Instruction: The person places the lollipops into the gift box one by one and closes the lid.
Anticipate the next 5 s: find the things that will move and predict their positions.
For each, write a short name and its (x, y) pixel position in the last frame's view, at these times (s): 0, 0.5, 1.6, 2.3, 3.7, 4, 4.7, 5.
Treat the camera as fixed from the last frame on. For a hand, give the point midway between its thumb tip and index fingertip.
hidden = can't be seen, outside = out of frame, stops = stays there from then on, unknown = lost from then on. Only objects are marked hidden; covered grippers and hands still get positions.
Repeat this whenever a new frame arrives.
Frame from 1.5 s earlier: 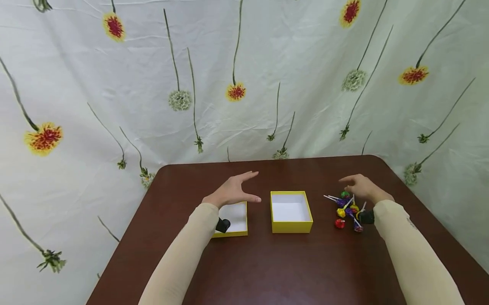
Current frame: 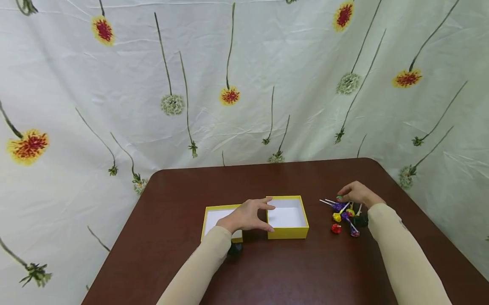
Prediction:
green lollipop: (340, 198) (338, 199) (316, 189) (290, 200) (273, 222) (274, 223) stops
right hand: (329, 198) (327, 199) (304, 189) (280, 201) (263, 223) (263, 224) (263, 223) (265, 216)

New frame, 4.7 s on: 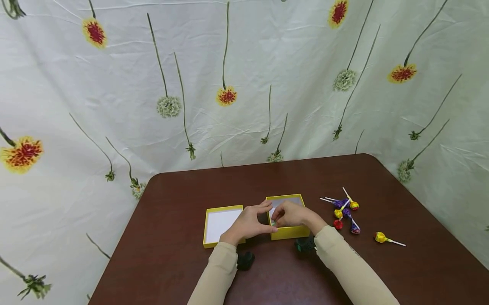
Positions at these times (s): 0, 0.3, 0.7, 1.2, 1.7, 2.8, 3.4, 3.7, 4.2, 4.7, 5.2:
purple lollipop: (347, 213) (347, 213) (347, 213) (347, 213) (347, 213) (347, 212) (344, 204) (338, 202) (323, 202) (302, 205) (289, 206)
right hand: (264, 223) (266, 216) (286, 207) (327, 197) (338, 207) (337, 212) (333, 203) (328, 201) (313, 201) (293, 205) (280, 206)

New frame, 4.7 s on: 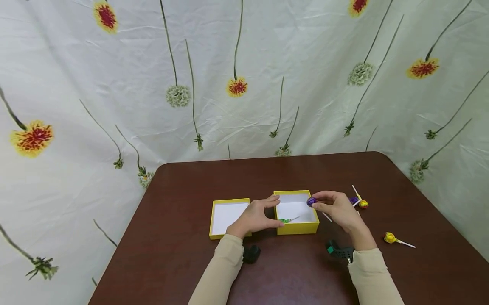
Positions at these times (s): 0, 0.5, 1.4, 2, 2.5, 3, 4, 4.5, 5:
purple lollipop: (312, 202) (298, 202) (284, 207) (281, 210) stops
right hand: (302, 201) (288, 202) (274, 207) (272, 212) (275, 205) (307, 197) (355, 199) (355, 202) (354, 203)

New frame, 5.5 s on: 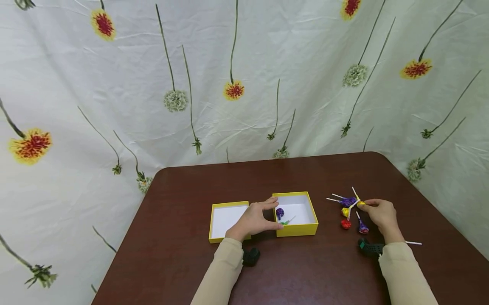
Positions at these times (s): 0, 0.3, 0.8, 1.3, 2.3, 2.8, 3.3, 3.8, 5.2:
yellow lollipop: (361, 204) (361, 204) (363, 200) (359, 193) (337, 190) (328, 191) (310, 195) (295, 203) (280, 218)
right hand: (352, 205) (352, 205) (354, 201) (349, 193) (326, 188) (317, 189) (299, 195) (282, 202) (271, 217)

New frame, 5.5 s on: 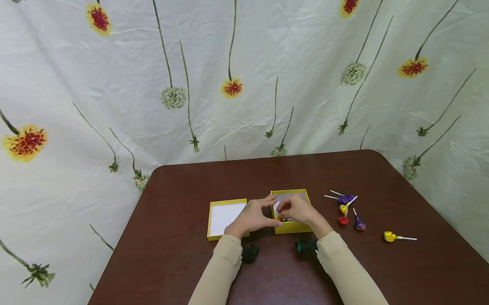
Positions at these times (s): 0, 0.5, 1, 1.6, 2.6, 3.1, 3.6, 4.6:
right hand: (268, 214) (270, 207) (287, 195) (314, 190) (334, 195) (333, 199) (332, 199) (329, 200)

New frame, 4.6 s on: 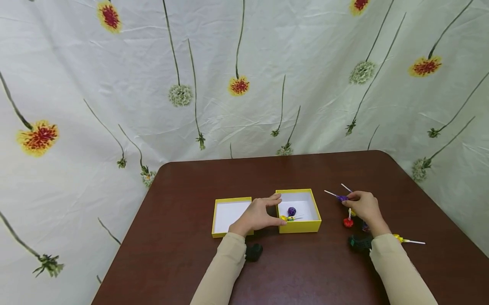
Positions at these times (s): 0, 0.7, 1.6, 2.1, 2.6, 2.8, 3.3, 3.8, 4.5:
purple lollipop: (343, 199) (344, 193) (343, 185) (336, 185) (328, 185) (322, 184) (307, 189) (297, 196) (288, 206)
right hand: (335, 200) (336, 193) (332, 184) (326, 184) (316, 184) (311, 183) (296, 190) (286, 196) (278, 206)

